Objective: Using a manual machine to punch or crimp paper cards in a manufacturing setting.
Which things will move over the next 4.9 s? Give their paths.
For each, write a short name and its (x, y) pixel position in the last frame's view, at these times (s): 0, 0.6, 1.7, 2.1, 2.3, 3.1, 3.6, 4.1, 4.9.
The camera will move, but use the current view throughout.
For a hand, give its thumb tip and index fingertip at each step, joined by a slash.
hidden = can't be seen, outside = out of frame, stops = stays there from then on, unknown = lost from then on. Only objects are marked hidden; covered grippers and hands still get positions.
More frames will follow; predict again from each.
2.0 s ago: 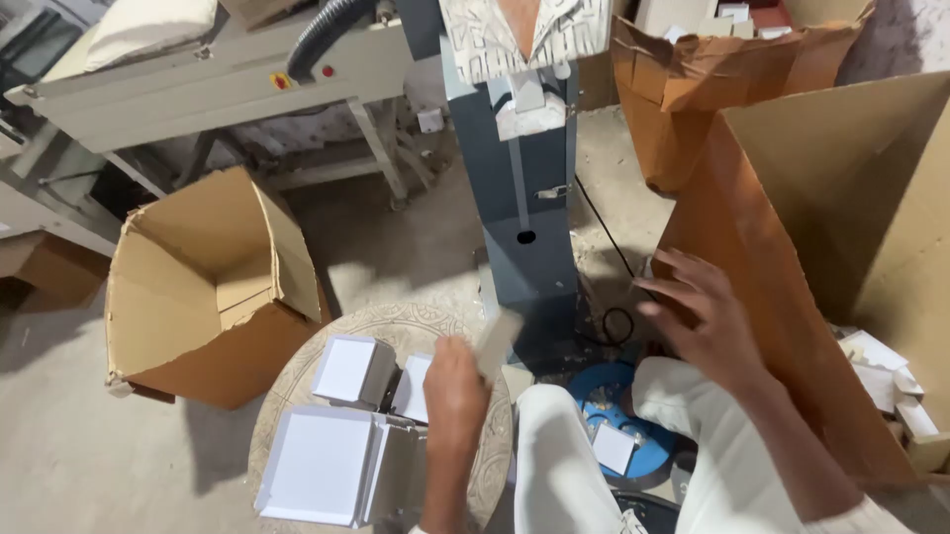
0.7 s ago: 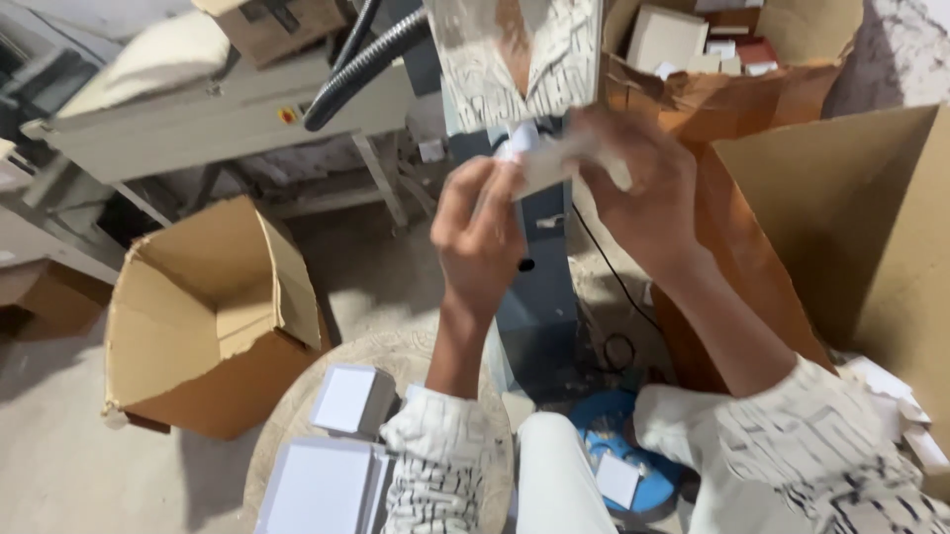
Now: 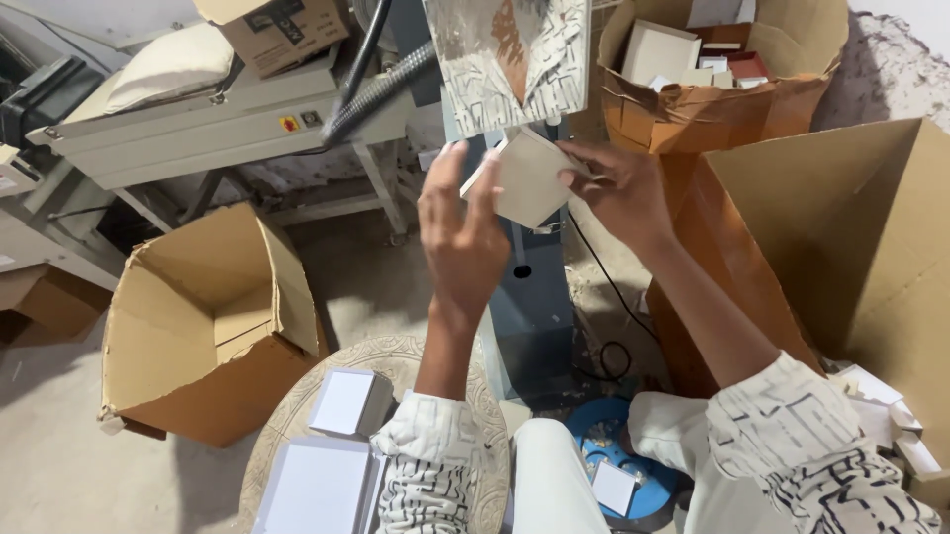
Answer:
grey and white card box blank: (525, 178) (519, 182) (519, 184) (533, 215) (567, 249) hidden hidden hidden hidden
grey and white card box blank: (413, 425) (413, 425) (413, 425) (413, 425) (413, 425) (427, 424) (550, 201) (543, 175) (541, 178)
left hand: (475, 189)/(488, 154) (459, 201)/(474, 162) (463, 194)/(466, 162) (488, 199)/(474, 162) (497, 269)/(484, 241) (457, 435)/(451, 431) (508, 216)/(503, 190) (481, 190)/(497, 150) (481, 193)/(492, 158)
right hand: (564, 176)/(562, 142) (560, 178)/(553, 144) (557, 173)/(557, 144) (584, 194)/(589, 176) (639, 232)/(649, 219) (742, 333)/(744, 320) (587, 211)/(589, 163) (586, 180)/(574, 141) (576, 171)/(564, 142)

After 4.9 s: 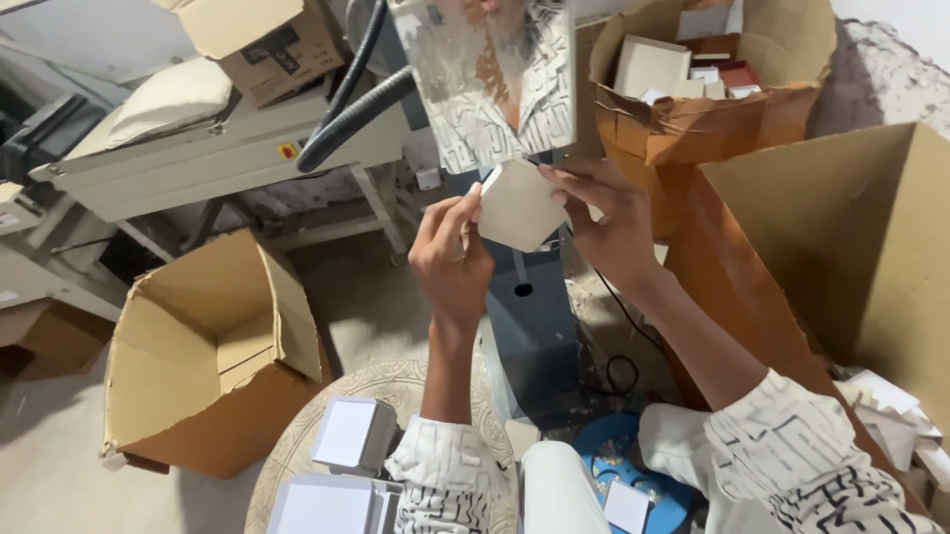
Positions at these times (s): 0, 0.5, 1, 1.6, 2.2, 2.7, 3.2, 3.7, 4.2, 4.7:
grey and white card box blank: (521, 205) (523, 210) (512, 202) (510, 209) (527, 208) (561, 257) hidden hidden hidden hidden
grey and white card box blank: (419, 445) (419, 445) (419, 445) (419, 445) (419, 445) (419, 445) (430, 445) (431, 436) (540, 228) (533, 202)
left hand: (466, 218)/(474, 185) (483, 212)/(493, 180) (458, 214)/(466, 186) (473, 212)/(478, 187) (475, 216)/(478, 189) (491, 293)/(483, 277) (459, 462)/(458, 458) (458, 446)/(450, 439) (499, 230)/(487, 206) (475, 222)/(492, 172)
right hand: (560, 194)/(545, 167) (559, 204)/(552, 173) (554, 192)/(543, 168) (549, 187)/(551, 154) (568, 205)/(574, 179) (629, 247)/(644, 241) (920, 363)/outside (678, 338)/(674, 325) (581, 235)/(574, 196) (580, 203)/(562, 167)

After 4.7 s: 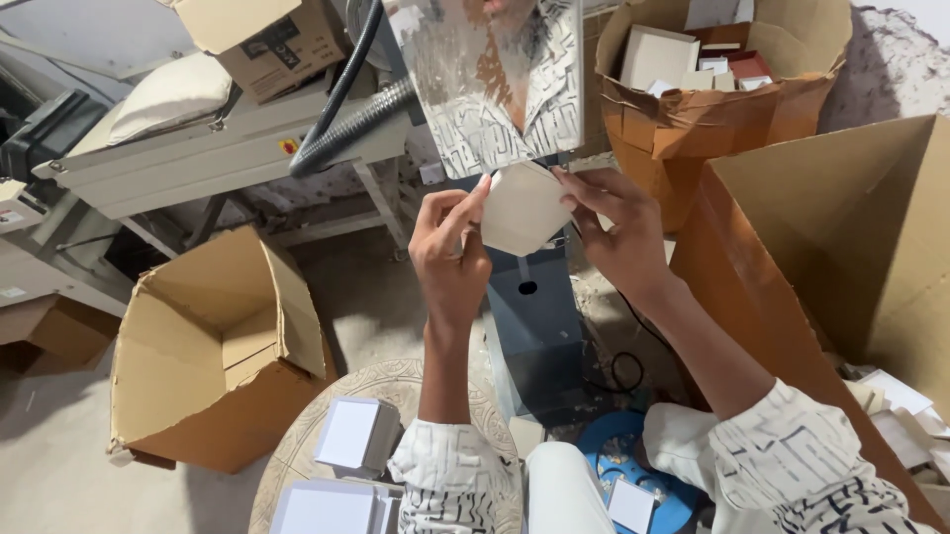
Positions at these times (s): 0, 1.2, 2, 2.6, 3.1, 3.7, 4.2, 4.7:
grey and white card box blank: (525, 208) (518, 209) (513, 216) (508, 216) (512, 221) (790, 286) hidden hidden
grey and white card box blank: hidden hidden hidden hidden hidden (424, 441) (439, 437) (533, 374)
left hand: (468, 225)/(485, 175) (458, 224)/(472, 188) (458, 227)/(469, 190) (461, 224)/(464, 200) (461, 226)/(461, 203) (468, 434)/(462, 427) (457, 461)/(455, 459) (496, 391)/(492, 386)
right hand: (575, 204)/(557, 169) (567, 199)/(555, 170) (558, 201)/(549, 173) (555, 199)/(549, 166) (566, 212)/(564, 186) (859, 328)/(853, 325) (849, 359)/(870, 339) (602, 362)/(593, 324)

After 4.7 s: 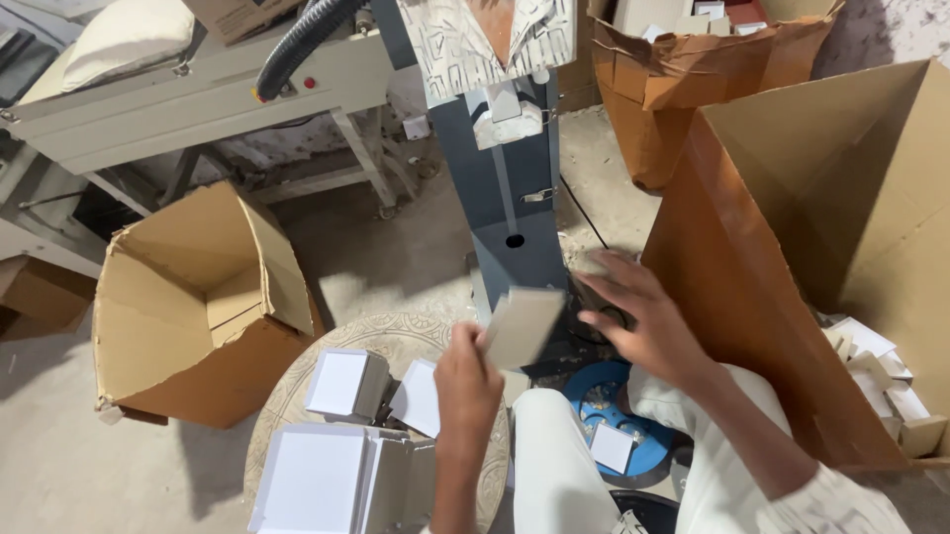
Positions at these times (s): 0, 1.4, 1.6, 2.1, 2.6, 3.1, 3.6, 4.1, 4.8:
grey and white card box blank: (521, 328) (515, 140) (514, 151) (521, 151) (515, 150) (516, 144) (507, 156) (509, 151) (552, 179)
left hand: (484, 345)/(480, 339) (470, 155)/(474, 125) (458, 158)/(468, 123) (462, 157)/(471, 123) (452, 181)/(468, 125) (474, 157)/(500, 120) (446, 160)/(450, 131) (449, 159)/(457, 134) (490, 216)/(476, 182)
right hand: (590, 313)/(582, 275) (551, 138)/(547, 94) (556, 144)/(542, 107) (554, 144)/(552, 107) (559, 137)/(547, 106) (549, 144)/(543, 107) (550, 136)/(547, 105) (554, 142)/(548, 111) (623, 169)/(623, 158)

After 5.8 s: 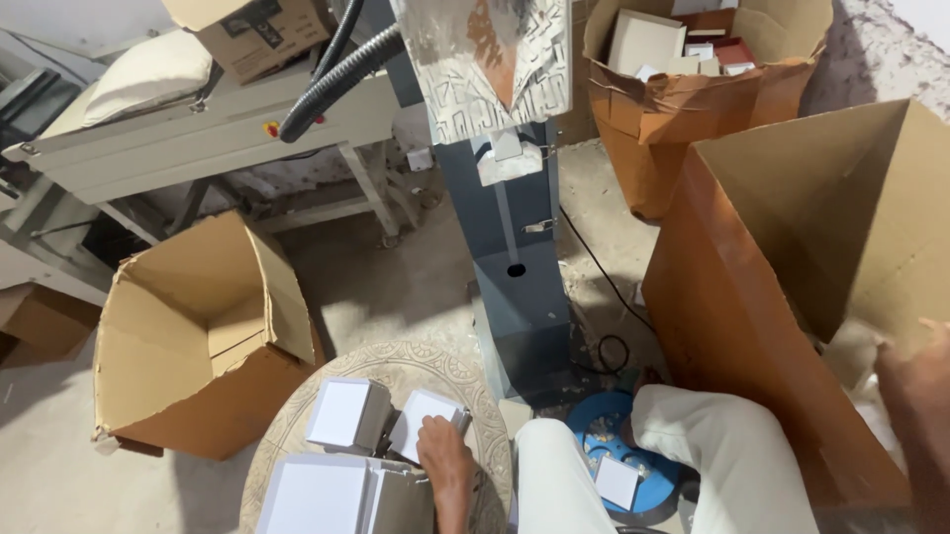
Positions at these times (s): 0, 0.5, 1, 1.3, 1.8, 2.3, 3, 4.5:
grey and white card box blank: (426, 421) (534, 298) (507, 154) (509, 160) (513, 143) (517, 170) (505, 169) (514, 180)
left hand: (451, 439)/(450, 432) (501, 310)/(495, 299) (457, 178)/(467, 145) (458, 183)/(468, 149) (472, 183)/(477, 158) (458, 183)/(462, 154) (448, 192)/(460, 155) (461, 216)/(453, 194)

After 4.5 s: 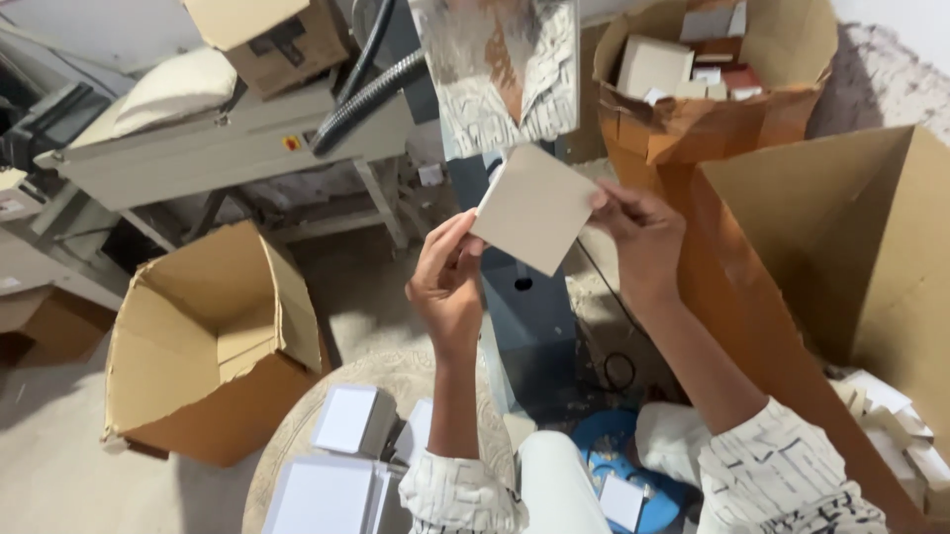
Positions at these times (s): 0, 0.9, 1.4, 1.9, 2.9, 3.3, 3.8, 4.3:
grey and white card box blank: (534, 208) (906, 332) hidden hidden hidden hidden hidden hidden
grey and white card box blank: (417, 432) (433, 433) (545, 346) (544, 186) (536, 185) (535, 194) (542, 176) (528, 196)
left hand: (478, 238)/(471, 217) (451, 459)/(453, 458) (501, 373)/(498, 360) (487, 195)/(485, 173) (476, 210)/(484, 170) (479, 206)/(484, 178) (492, 208)/(502, 179) (474, 208)/(481, 179)
right hand: (597, 198)/(596, 186) (929, 354)/(931, 357) (620, 350)/(616, 302) (579, 202)/(575, 161) (572, 177)/(573, 139) (566, 191)/(555, 159) (557, 196)/(550, 165) (565, 192)/(558, 162)

